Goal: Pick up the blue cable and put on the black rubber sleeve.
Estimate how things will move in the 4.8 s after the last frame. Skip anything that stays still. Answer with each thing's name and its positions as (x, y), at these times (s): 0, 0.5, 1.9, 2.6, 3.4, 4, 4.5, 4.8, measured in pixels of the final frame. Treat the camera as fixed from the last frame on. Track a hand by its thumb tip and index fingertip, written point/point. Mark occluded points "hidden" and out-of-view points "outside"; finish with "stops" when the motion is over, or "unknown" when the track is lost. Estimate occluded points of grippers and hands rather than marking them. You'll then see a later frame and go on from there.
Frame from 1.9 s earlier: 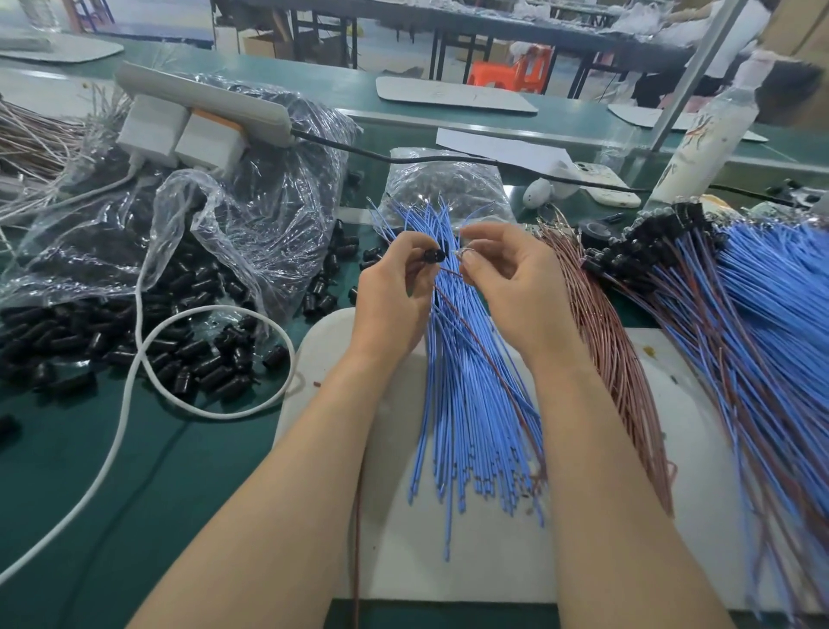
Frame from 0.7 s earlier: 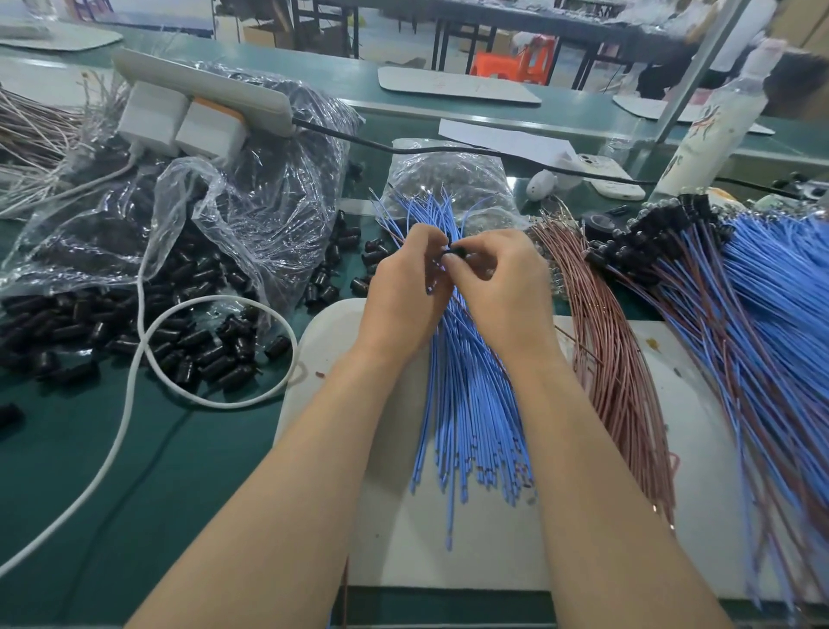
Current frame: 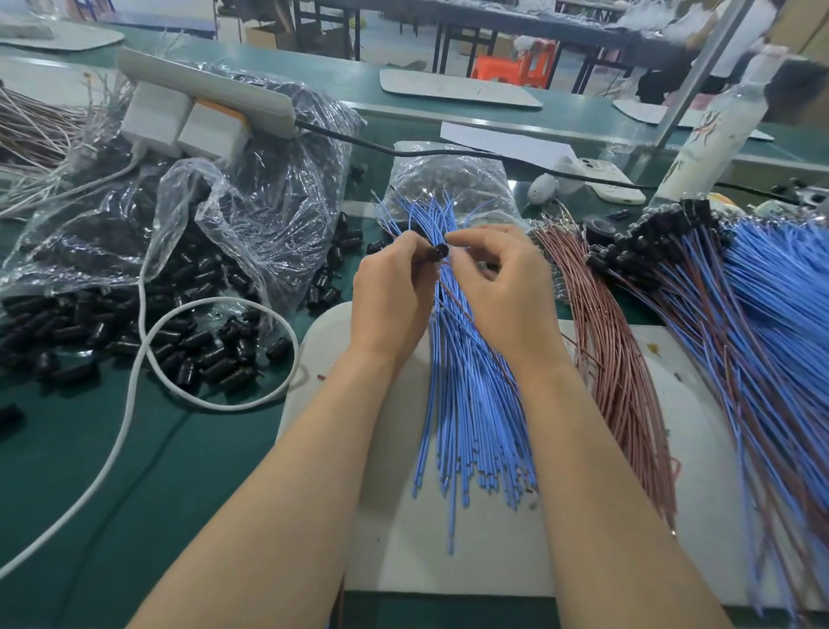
black rubber sleeve: (437, 252) (434, 254) (454, 274) (427, 256) (437, 257) (431, 264) (427, 254) (424, 256)
brown cable: (342, 594) (341, 587) (342, 502) (348, 485) (343, 545) (339, 605) hidden hidden
left hand: (427, 257)/(431, 263) (429, 257)/(433, 262) (448, 284)/(458, 275) (424, 268)/(436, 251) (432, 269)/(447, 252) (435, 264)/(436, 269) (421, 260)/(421, 262) (415, 259)/(419, 262)
right hand: (456, 249)/(445, 235) (461, 245)/(456, 238) (469, 273)/(461, 263) (469, 257)/(462, 244) (456, 258)/(450, 244) (437, 256)/(446, 252) (457, 246)/(449, 237) (450, 250)/(441, 243)

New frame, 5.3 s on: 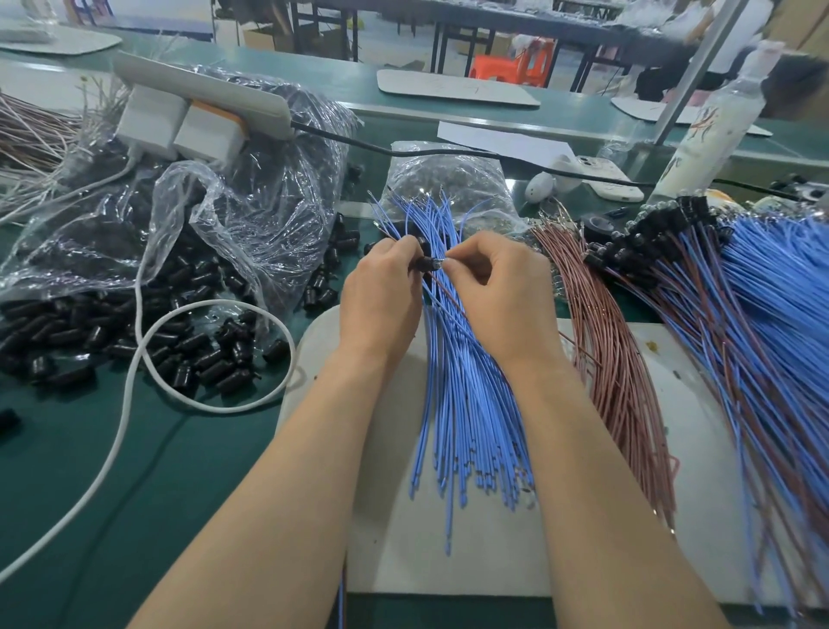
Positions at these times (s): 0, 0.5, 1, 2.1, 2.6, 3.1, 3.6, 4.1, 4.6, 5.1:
black rubber sleeve: (424, 265) (433, 271) (454, 282) (448, 278) (419, 254) (420, 244) (417, 241) (419, 244) (440, 258) (440, 262)
brown cable: hidden (345, 564) (336, 584) (331, 580) (329, 553) (336, 534) (341, 527) (340, 535) hidden hidden
blue cable: (342, 599) (341, 593) (325, 616) hidden hidden hidden hidden hidden hidden hidden
left hand: (410, 258)/(413, 265) (420, 266)/(419, 270) (451, 288)/(457, 281) (446, 285)/(451, 277) (421, 255)/(419, 251) (422, 248)/(421, 246) (422, 246)/(422, 243) (423, 249)/(422, 245) (440, 268)/(448, 256) (428, 276)/(449, 259)
right hand: (449, 257)/(444, 257) (452, 264)/(449, 268) (468, 277)/(466, 274) (463, 271)/(457, 273) (526, 277)/(520, 261) (482, 259)/(478, 235) (504, 248)/(506, 245) (512, 239)/(508, 212) (483, 254)/(484, 245) (479, 256)/(468, 246)

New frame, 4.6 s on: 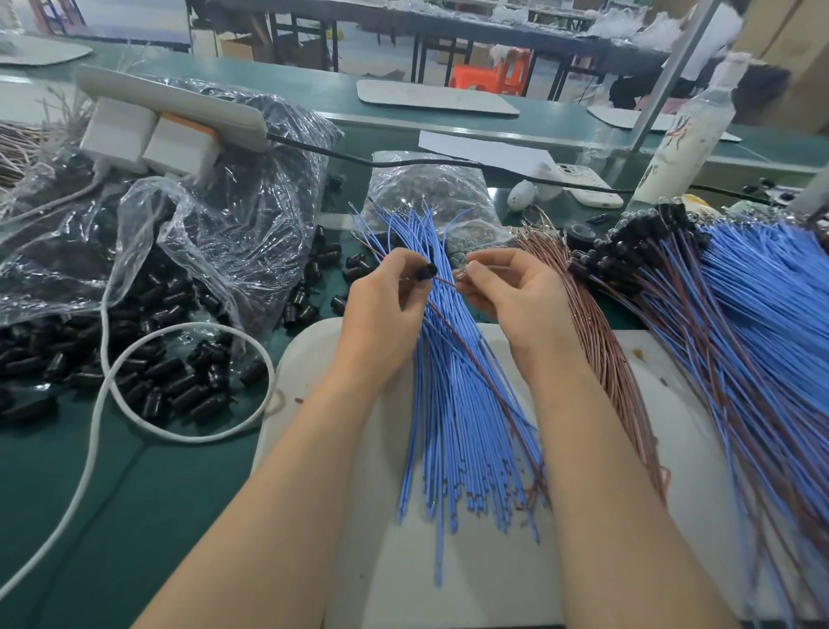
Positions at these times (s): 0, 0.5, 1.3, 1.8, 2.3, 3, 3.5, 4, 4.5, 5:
black rubber sleeve: (426, 271) (426, 275) (426, 278) (411, 275) (412, 277) (438, 291) (445, 283) (445, 285) (443, 282) (451, 281)
brown cable: hidden hidden hidden hidden hidden (336, 590) (329, 568) (329, 587) (331, 579) (341, 474)
blue cable: hidden hidden hidden hidden hidden (328, 590) (339, 481) (336, 498) (337, 504) (349, 474)
left hand: (426, 282)/(434, 270) (414, 290)/(436, 272) (414, 285)/(422, 280) (410, 273)/(417, 274) (410, 274)/(415, 277) (442, 300)/(449, 286) (450, 294)/(451, 286) (443, 293)/(449, 287) (440, 289)/(442, 282) (455, 291)/(457, 292)
right hand: (470, 266)/(470, 257) (466, 268)/(455, 258) (420, 282)/(425, 274) (437, 259)/(432, 248) (432, 266)/(430, 270) (453, 281)/(447, 283) (459, 265)/(450, 276) (457, 273)/(450, 281) (457, 266)/(446, 274) (455, 274)/(447, 284)

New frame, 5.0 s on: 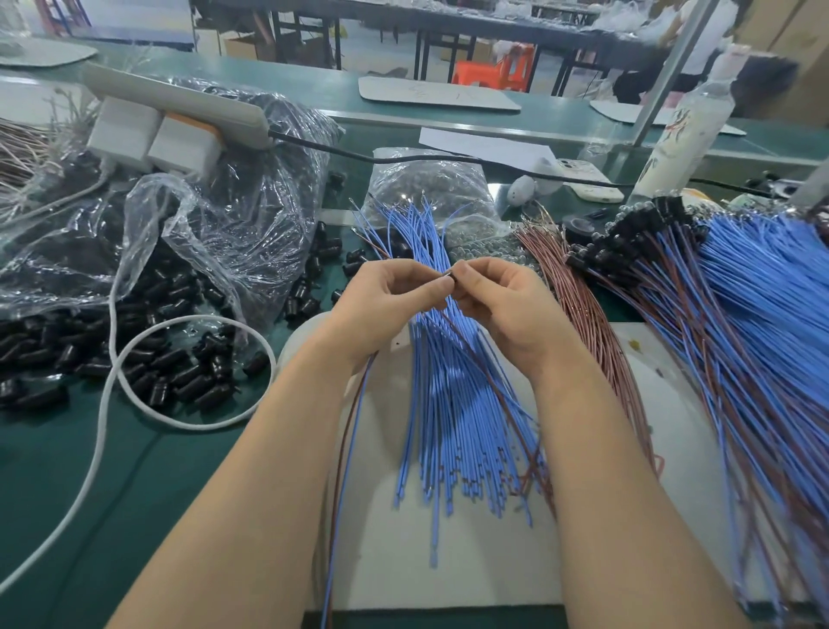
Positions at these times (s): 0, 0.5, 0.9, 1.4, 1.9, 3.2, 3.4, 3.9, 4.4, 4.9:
black rubber sleeve: (448, 274) (448, 272) (436, 267) (421, 259) (428, 262) (445, 277) (442, 276) (442, 278) (445, 279) (450, 280)
brown cable: (341, 460) (343, 458) (355, 448) (350, 460) (348, 471) (332, 579) (331, 579) (332, 579) (335, 575) (334, 512)
left hand: (452, 283)/(454, 283) (452, 279)/(450, 288) (444, 273)/(446, 281) (415, 275)/(436, 254) (421, 275)/(442, 258) (440, 282)/(448, 270) (439, 282)/(445, 270) (438, 282)/(446, 273) (438, 284)/(446, 274) (451, 286)/(450, 288)
right hand: (452, 267)/(444, 276) (453, 262)/(444, 271) (529, 244)/(518, 259) (458, 256)/(460, 253) (450, 255)/(443, 250) (460, 269)/(454, 263) (457, 266)/(452, 263) (455, 266)/(450, 270) (453, 267)/(450, 272) (454, 273)/(446, 279)

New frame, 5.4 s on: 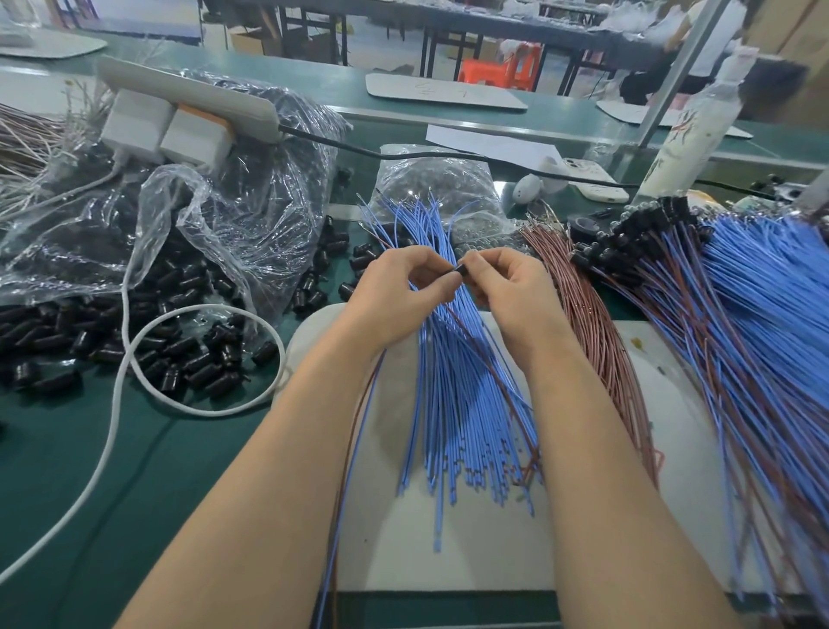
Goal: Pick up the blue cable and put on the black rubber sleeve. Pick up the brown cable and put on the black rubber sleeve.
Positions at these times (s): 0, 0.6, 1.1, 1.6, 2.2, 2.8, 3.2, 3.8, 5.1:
black rubber sleeve: (461, 270) (430, 249) (429, 256) (431, 259) (446, 267) (449, 269) (449, 258) (663, 12) hidden
brown cable: (347, 460) (347, 453) (352, 453) (349, 459) (330, 572) (331, 583) (330, 562) (723, 149) hidden
blue cable: (351, 460) (342, 453) (346, 453) (344, 460) (343, 464) (347, 461) (345, 463) (728, 154) hidden
left hand: (460, 275)/(461, 279) (427, 266)/(442, 248) (423, 271)/(441, 253) (426, 269)/(442, 253) (444, 273)/(450, 266) (445, 277)/(451, 275) (446, 267)/(453, 264) (676, 27)/(663, 38) (282, 160)/(289, 147)
right hand: (463, 255)/(455, 264) (476, 248)/(474, 241) (454, 253)/(443, 242) (454, 252)/(449, 245) (463, 259)/(457, 249) (465, 258)/(455, 256) (464, 244)/(449, 247) (801, 230)/(790, 233) (342, 240)/(332, 229)

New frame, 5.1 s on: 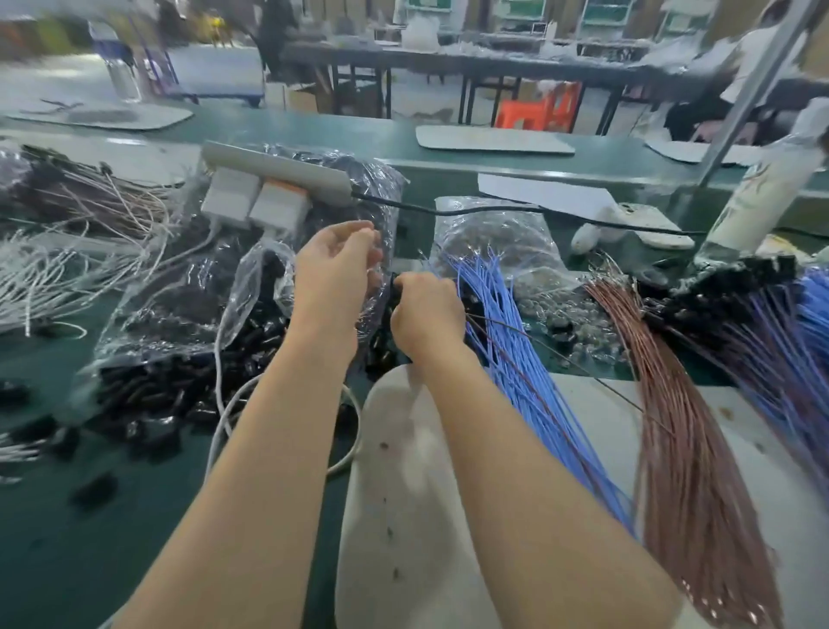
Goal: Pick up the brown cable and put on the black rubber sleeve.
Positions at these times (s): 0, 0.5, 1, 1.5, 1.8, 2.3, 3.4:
black rubber sleeve: hidden hidden (478, 311) (478, 313) (479, 318) (452, 292) (501, 334)
blue cable: hidden hidden hidden hidden hidden (573, 395) (613, 297)
left hand: (367, 236)/(375, 226) (406, 246)/(408, 229) (467, 303)/(468, 307) (480, 324)/(476, 311) (481, 324)/(485, 307) (461, 293)/(456, 297) (504, 340)/(507, 333)
right hand: (411, 300)/(400, 288) (412, 278)/(418, 277) (521, 325)/(521, 329) (552, 330)/(553, 335) (523, 337)/(537, 331) (544, 323)/(539, 342) (648, 279)/(642, 285)

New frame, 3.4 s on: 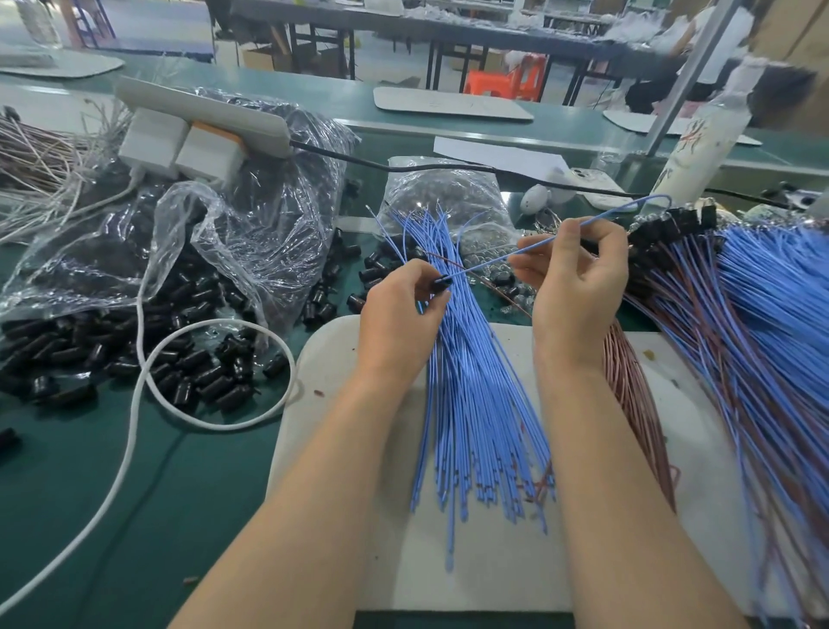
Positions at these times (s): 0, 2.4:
black rubber sleeve: (440, 284) (441, 257)
blue cable: (544, 241) (420, 457)
left hand: (444, 291)/(446, 283) (449, 268)/(441, 264)

